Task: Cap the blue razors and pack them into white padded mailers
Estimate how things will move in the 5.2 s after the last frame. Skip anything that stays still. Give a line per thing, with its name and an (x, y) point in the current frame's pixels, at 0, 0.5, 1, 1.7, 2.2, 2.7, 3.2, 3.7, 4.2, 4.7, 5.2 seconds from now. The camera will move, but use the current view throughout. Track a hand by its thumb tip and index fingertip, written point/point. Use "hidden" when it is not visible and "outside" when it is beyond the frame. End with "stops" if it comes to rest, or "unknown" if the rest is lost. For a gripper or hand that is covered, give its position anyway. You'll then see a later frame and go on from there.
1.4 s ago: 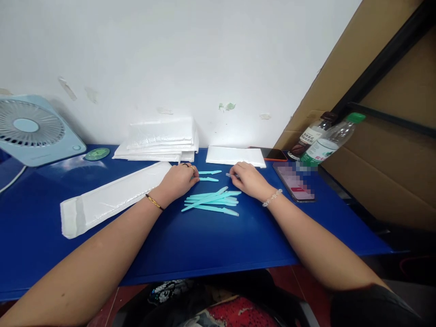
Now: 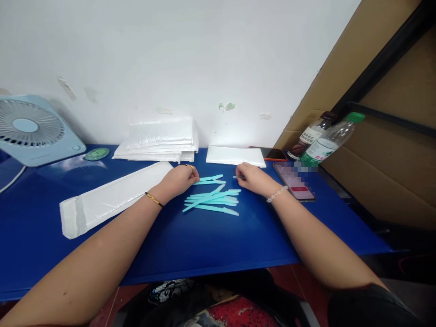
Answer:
white padded mailer: (117, 196) (117, 196) (117, 196) (117, 196) (117, 196) (117, 196) (117, 196) (119, 198) (174, 201) (184, 194) (188, 188)
bunch of blue razors: (213, 200) (213, 200) (213, 200) (213, 200) (218, 195) (216, 198) (222, 167) (237, 173) (240, 170) (229, 188) (224, 182)
blue razor: (209, 178) (216, 171) (218, 172) (218, 173) (214, 185) hidden hidden hidden hidden hidden hidden
clear razor cap: (235, 177) (239, 164) (235, 164) (232, 168) hidden hidden hidden hidden hidden hidden hidden
left hand: (198, 179)/(196, 182) (206, 171)/(203, 178) (208, 173)/(204, 179) (208, 173)/(205, 180) (212, 205)/(209, 186) (209, 202)/(208, 199) (201, 142)/(211, 130) (175, 172)/(171, 155) (167, 201)/(152, 173) (187, 211)/(200, 183) (201, 203)/(209, 176)
right hand: (240, 178)/(238, 178) (244, 161)/(243, 164) (240, 167)/(239, 163) (238, 171)/(236, 168) (229, 187)/(224, 181) (219, 201)/(219, 195) (213, 179)/(215, 181) (221, 175)/(225, 181) (231, 176)/(234, 178) (234, 190)/(233, 188) (231, 176)/(227, 174)

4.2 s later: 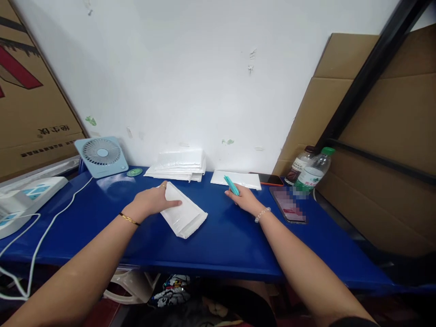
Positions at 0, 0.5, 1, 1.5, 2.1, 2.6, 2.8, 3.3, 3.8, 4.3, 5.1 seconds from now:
white padded mailer: (183, 211) (190, 204) (190, 197) (171, 178) (64, 160) (99, 170) (91, 147) (148, 151) (190, 152) stops
white padded mailer: (237, 180) (237, 180) (237, 180) (237, 180) (237, 180) (237, 180) (237, 180) (237, 180) (229, 185) (211, 191) (210, 174)
bunch of blue razors: (232, 187) (225, 202) (220, 196) (198, 168) hidden hidden hidden hidden hidden hidden hidden
left hand: (177, 207)/(170, 187) (191, 217)/(204, 197) (202, 212)/(211, 191) (200, 187)/(202, 168) (176, 179)/(190, 165) (184, 168)/(187, 160) (154, 156)/(150, 149) (167, 165)/(166, 162) unknown
right hand: (226, 192)/(230, 195) (230, 204)/(229, 203) (227, 192)/(225, 191) (199, 162)/(196, 162) (181, 152)/(186, 151) (187, 162)/(203, 162) (182, 139)/(195, 146) (204, 151)/(208, 152) (233, 194)/(228, 183) (228, 189)/(219, 184) (244, 173)/(240, 176)

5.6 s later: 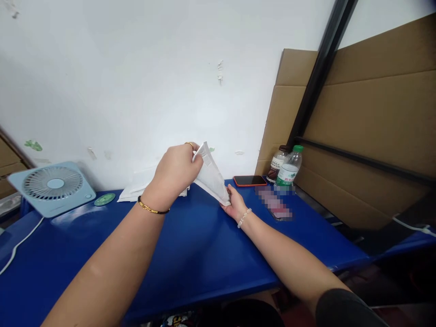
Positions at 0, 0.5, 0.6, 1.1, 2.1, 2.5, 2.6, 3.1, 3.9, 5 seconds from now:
white padded mailer: (210, 174) (181, 202) (171, 212) (163, 228) (145, 190) (127, 191) (112, 197) (115, 237) stops
bunch of blue razors: hidden (220, 202) (217, 206) (217, 223) (217, 223) (216, 223) (215, 224) (215, 222) (221, 217) (208, 233)
left hand: (202, 156)/(204, 158) (150, 196)/(146, 191) (139, 208)/(136, 204) (166, 250)/(169, 207) (179, 206)/(182, 208) (163, 209)/(166, 206) (155, 215)/(156, 208) (175, 225)/(188, 210) (217, 232)/(216, 211) (204, 215)/(204, 219)
right hand: (227, 185)/(225, 188) (222, 187)/(224, 197) (220, 189)/(224, 198) (214, 206)/(222, 208) (218, 204)/(222, 206) (220, 203)/(221, 205) (221, 203)/(221, 205) (232, 196)/(220, 193) (237, 221)/(229, 204) (218, 216)/(218, 212)

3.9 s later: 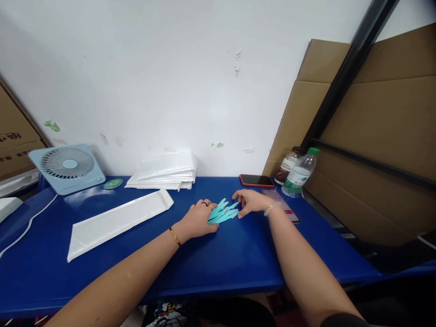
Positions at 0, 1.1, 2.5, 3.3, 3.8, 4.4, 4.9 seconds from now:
bunch of blue razors: (223, 213) (208, 227) stops
blue razor: hidden (207, 210) (198, 198) stops
blue razor: hidden hidden hidden (205, 219) (205, 204) stops
left hand: (218, 228)/(218, 207) (206, 209)/(206, 213) (202, 217)/(199, 216) (202, 213)/(200, 211) (200, 207)/(196, 209) (196, 209)/(195, 197) (203, 208)/(201, 205)
right hand: (239, 219)/(232, 201) (220, 212)/(220, 208) (215, 214)/(215, 210) (224, 217)/(225, 213) (225, 209)/(226, 208) (225, 209)/(221, 200) (221, 211)/(221, 207)

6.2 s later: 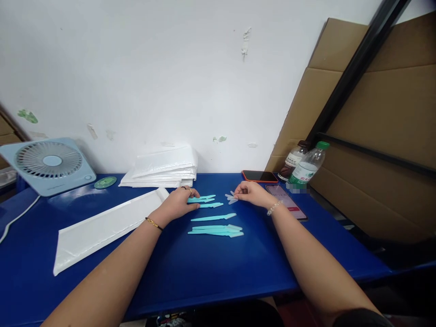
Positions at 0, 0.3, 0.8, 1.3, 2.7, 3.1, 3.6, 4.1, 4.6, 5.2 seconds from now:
blue razor: (213, 217) (211, 217) (213, 206) (215, 206) hidden hidden hidden hidden hidden hidden
blue razor: hidden hidden hidden hidden (218, 235) (222, 226) (212, 197) hidden hidden hidden
blue razor: hidden hidden hidden hidden hidden hidden hidden (212, 195) (211, 191) (209, 221)
clear razor cap: hidden hidden hidden hidden hidden hidden hidden (233, 190) (225, 186) (226, 221)
left hand: (199, 204)/(199, 199) (202, 204)/(201, 190) (206, 201)/(203, 208) (212, 212)/(208, 212) (205, 206)/(204, 204) (213, 223)/(212, 225) (203, 202)/(200, 204) (207, 195)/(206, 205) (206, 195)/(204, 202) (209, 214)/(207, 213)
right hand: (234, 199)/(236, 198) (229, 219)/(231, 214) (229, 206)/(232, 205) (231, 231)/(233, 225) (231, 201)/(232, 201) (231, 209)/(232, 208) (234, 197)/(236, 195) (232, 186)/(234, 188) (231, 182)/(232, 186) (236, 208)/(234, 207)

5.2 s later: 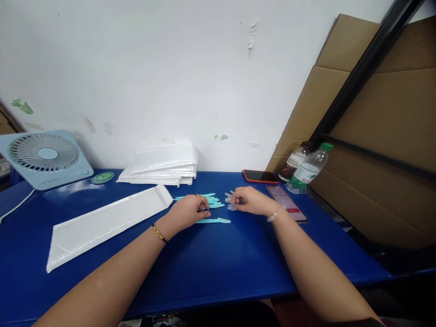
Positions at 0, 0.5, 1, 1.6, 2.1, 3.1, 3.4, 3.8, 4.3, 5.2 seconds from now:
blue razor: hidden hidden (213, 201) (214, 201) (213, 200) (212, 215) stops
left hand: (208, 213)/(206, 212) (201, 202)/(197, 208) (202, 201)/(199, 208) (204, 199)/(202, 205) (203, 199)/(201, 204) (204, 207)/(201, 210) (204, 208)/(203, 211) (204, 208)/(202, 210) (203, 207)/(202, 210) (204, 208)/(204, 206)
right hand: (236, 208)/(234, 207) (233, 201)/(231, 202) (229, 201)/(229, 202) (228, 200)/(228, 200) (229, 199)/(230, 199) (231, 209)/(229, 208) (228, 209)/(226, 208) (233, 208)/(227, 206) (229, 207)/(226, 205) (231, 203)/(229, 200)

